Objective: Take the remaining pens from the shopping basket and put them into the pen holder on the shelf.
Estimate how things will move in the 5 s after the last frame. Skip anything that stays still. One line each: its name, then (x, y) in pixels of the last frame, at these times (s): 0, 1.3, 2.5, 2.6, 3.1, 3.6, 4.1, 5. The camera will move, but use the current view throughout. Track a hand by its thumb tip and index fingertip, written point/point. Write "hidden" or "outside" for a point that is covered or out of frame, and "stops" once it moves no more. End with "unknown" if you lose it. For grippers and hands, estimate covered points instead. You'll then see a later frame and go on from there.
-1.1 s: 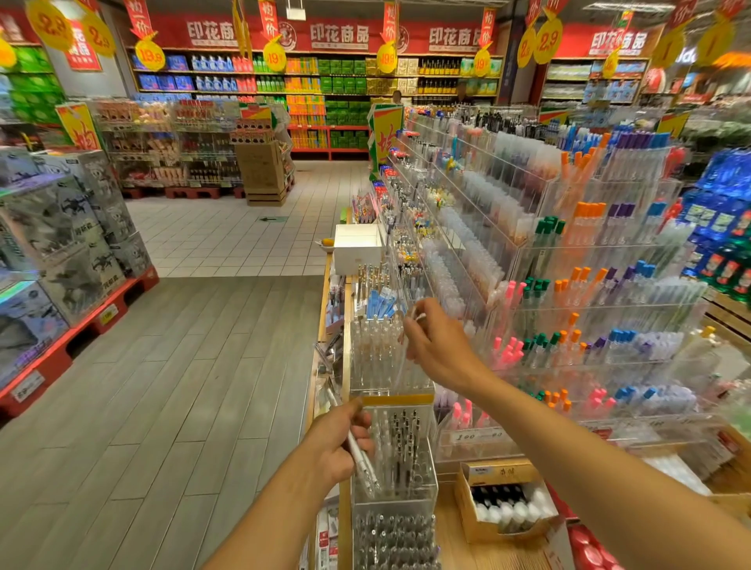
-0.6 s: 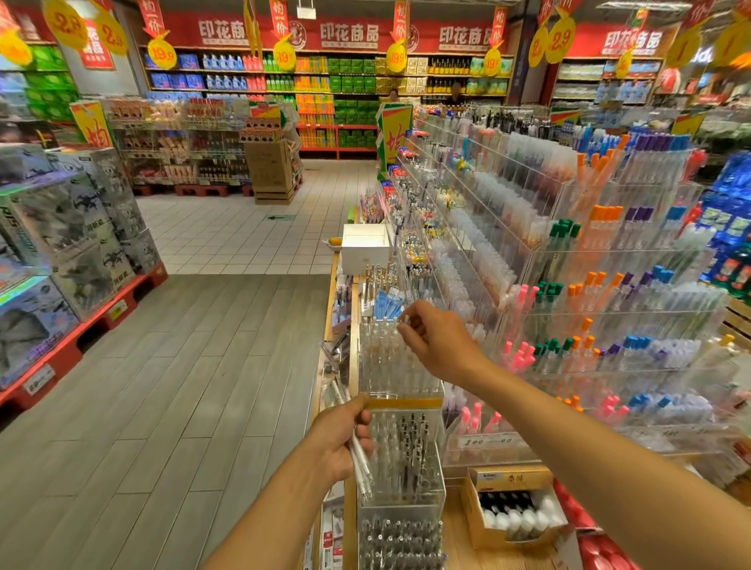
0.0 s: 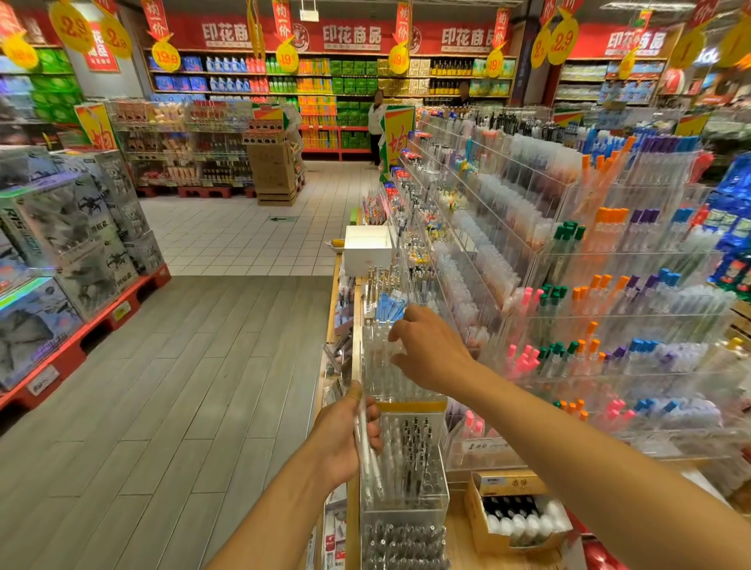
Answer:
white translucent pen: hidden (355, 427) (379, 403) (388, 375) (386, 350) hidden hidden hidden
white translucent pen: (366, 449) (355, 442) (363, 440) (357, 443) (349, 428) (338, 376) (346, 365) hidden
left hand: (362, 384)/(375, 403) (357, 397)/(366, 393) (364, 389)/(379, 390) (355, 391)/(370, 392) (334, 385)/(354, 388) (328, 355)/(333, 354) (344, 350)/(349, 350) (372, 369)/(368, 372)
right hand: (391, 348)/(391, 333) (398, 322)/(392, 321) (382, 351)/(382, 362) (394, 329)/(390, 339) (390, 324)/(386, 325) (383, 344)/(375, 339) (423, 354)/(418, 341) (433, 361)/(442, 361)

